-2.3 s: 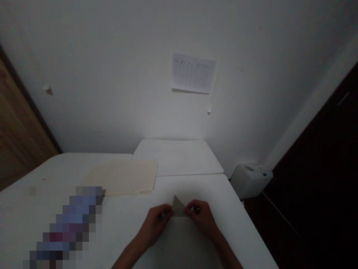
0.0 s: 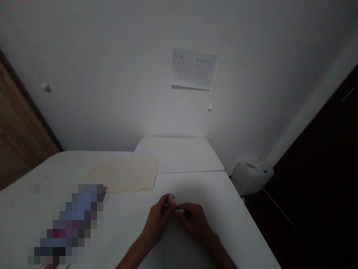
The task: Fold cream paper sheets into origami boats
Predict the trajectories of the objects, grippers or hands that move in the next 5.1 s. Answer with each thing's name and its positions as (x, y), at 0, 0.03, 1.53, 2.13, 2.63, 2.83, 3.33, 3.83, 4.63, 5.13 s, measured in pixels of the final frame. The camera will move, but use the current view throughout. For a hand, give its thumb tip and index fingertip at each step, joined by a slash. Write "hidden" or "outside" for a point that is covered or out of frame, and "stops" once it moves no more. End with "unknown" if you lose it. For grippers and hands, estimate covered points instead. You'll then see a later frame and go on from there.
small folded cream paper: (173, 203) (173, 203) (176, 204) (175, 203) (175, 209) (174, 211) (174, 207) (177, 208) (177, 213) (178, 215)
left hand: (175, 205)/(174, 198) (175, 205)/(174, 198) (175, 205)/(178, 203) (175, 202)/(172, 194) (172, 203)/(175, 197) (170, 204)/(173, 197) (173, 205)/(175, 199) (170, 208)/(175, 198) (167, 217)/(177, 211) (162, 225)/(180, 215)
right hand: (178, 215)/(175, 210) (178, 215)/(175, 209) (178, 210)/(175, 201) (179, 205)/(176, 202) (182, 206)/(178, 202) (180, 209)/(176, 204) (183, 209)/(178, 204) (186, 206)/(181, 201) (186, 213)/(178, 212) (189, 225)/(178, 217)

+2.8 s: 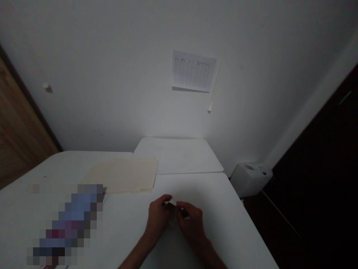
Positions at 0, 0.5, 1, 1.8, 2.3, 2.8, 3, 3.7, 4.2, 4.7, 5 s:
small folded cream paper: (173, 212) (173, 208) (176, 209) (177, 214) (178, 216) (178, 215) (178, 216) (176, 217) (176, 218) (177, 220) (178, 221)
left hand: (169, 204)/(173, 198) (172, 206)/(175, 200) (170, 208)/(175, 199) (166, 218)/(177, 212) (161, 226)/(180, 216) (162, 224)/(179, 216) (164, 223)/(179, 215) (171, 217)/(176, 209) (171, 212)/(173, 202) (175, 211)/(175, 206) (176, 207)/(177, 209)
right hand: (180, 210)/(175, 205) (182, 210)/(177, 205) (185, 207)/(181, 202) (185, 214)/(177, 213) (188, 226)/(177, 218) (183, 211)/(178, 209) (181, 213)/(177, 212) (182, 215)/(178, 209) (181, 210)/(179, 204) (181, 206)/(177, 206) (180, 207)/(178, 209)

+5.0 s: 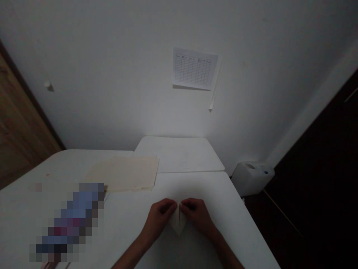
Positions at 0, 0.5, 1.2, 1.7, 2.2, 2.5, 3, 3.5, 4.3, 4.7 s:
left hand: (177, 205)/(178, 208) (177, 206)/(177, 211) (174, 209)/(176, 208) (174, 220)/(180, 216) (175, 220)/(181, 215) (176, 220)/(181, 217) (176, 219)/(181, 216) (176, 219)/(181, 217) (173, 225)/(177, 216) (166, 235)/(171, 222)
right hand: (181, 206)/(179, 207) (180, 209)/(180, 210) (178, 203)/(178, 204) (182, 206)/(179, 205) (183, 209)/(180, 209) (184, 214)/(181, 212) (191, 218)/(189, 217) (181, 206)/(177, 206) (179, 210)/(177, 205) (179, 209)/(176, 205)

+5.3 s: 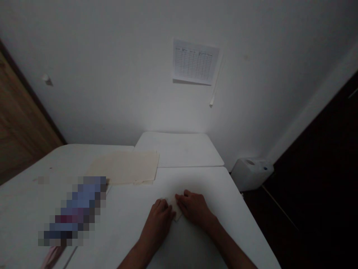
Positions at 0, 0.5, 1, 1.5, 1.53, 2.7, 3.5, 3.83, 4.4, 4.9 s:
small folded cream paper: (175, 209) (175, 210) (178, 206) (181, 205) (181, 205) (176, 209) (175, 203) (175, 199) stops
left hand: (172, 213)/(173, 215) (174, 222)/(174, 212) (175, 212)/(180, 204) (176, 213)/(181, 203) (176, 213)/(181, 203) (172, 219)/(177, 198) (170, 198)/(172, 200) (172, 199)/(172, 194) (172, 200)/(173, 189) (167, 202)/(173, 187)
right hand: (179, 202)/(176, 198) (179, 202)/(176, 199) (180, 202)/(180, 202) (187, 211)/(187, 213) (188, 212)/(187, 214) (181, 201)/(182, 201) (181, 197)/(180, 199) (182, 198)/(180, 198) (182, 200)/(184, 198) (186, 200)/(182, 196)

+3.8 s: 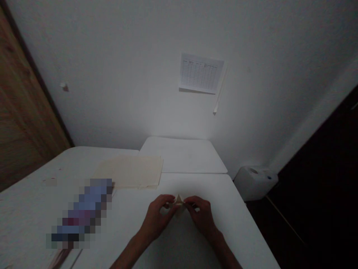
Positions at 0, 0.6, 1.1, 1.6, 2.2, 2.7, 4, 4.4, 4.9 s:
small folded cream paper: (179, 205) (179, 203) (180, 204) (181, 207) (181, 207) (181, 210) (181, 209) (180, 210) (179, 213)
left hand: (176, 205)/(176, 200) (175, 206)/(177, 195) (170, 208)/(177, 193) (170, 212)/(180, 198) (169, 211)/(181, 196) (169, 213)/(178, 210) (178, 210)/(180, 208) (179, 209)/(181, 212) (177, 207)/(179, 214)

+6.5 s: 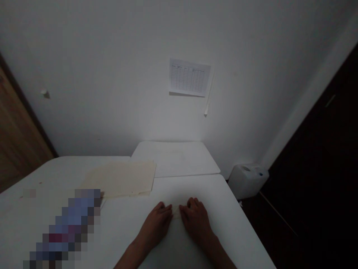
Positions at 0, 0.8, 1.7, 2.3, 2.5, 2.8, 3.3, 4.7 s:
small folded cream paper: (176, 212) (180, 209) (172, 211) (166, 212) (170, 211) (170, 211) (176, 210) (176, 209)
left hand: (171, 216)/(176, 216) (175, 213)/(180, 213) (167, 214)/(172, 214) (156, 227)/(161, 227) (162, 216)/(169, 210) (163, 218)/(173, 210) (165, 218)/(172, 207) (161, 225)/(173, 212)
right hand: (184, 210)/(182, 211) (186, 206)/(184, 207) (178, 211)/(171, 207) (176, 213)/(171, 207) (176, 213)/(171, 207) (178, 212)/(172, 206) (189, 210)/(185, 204) (184, 209)/(182, 209)

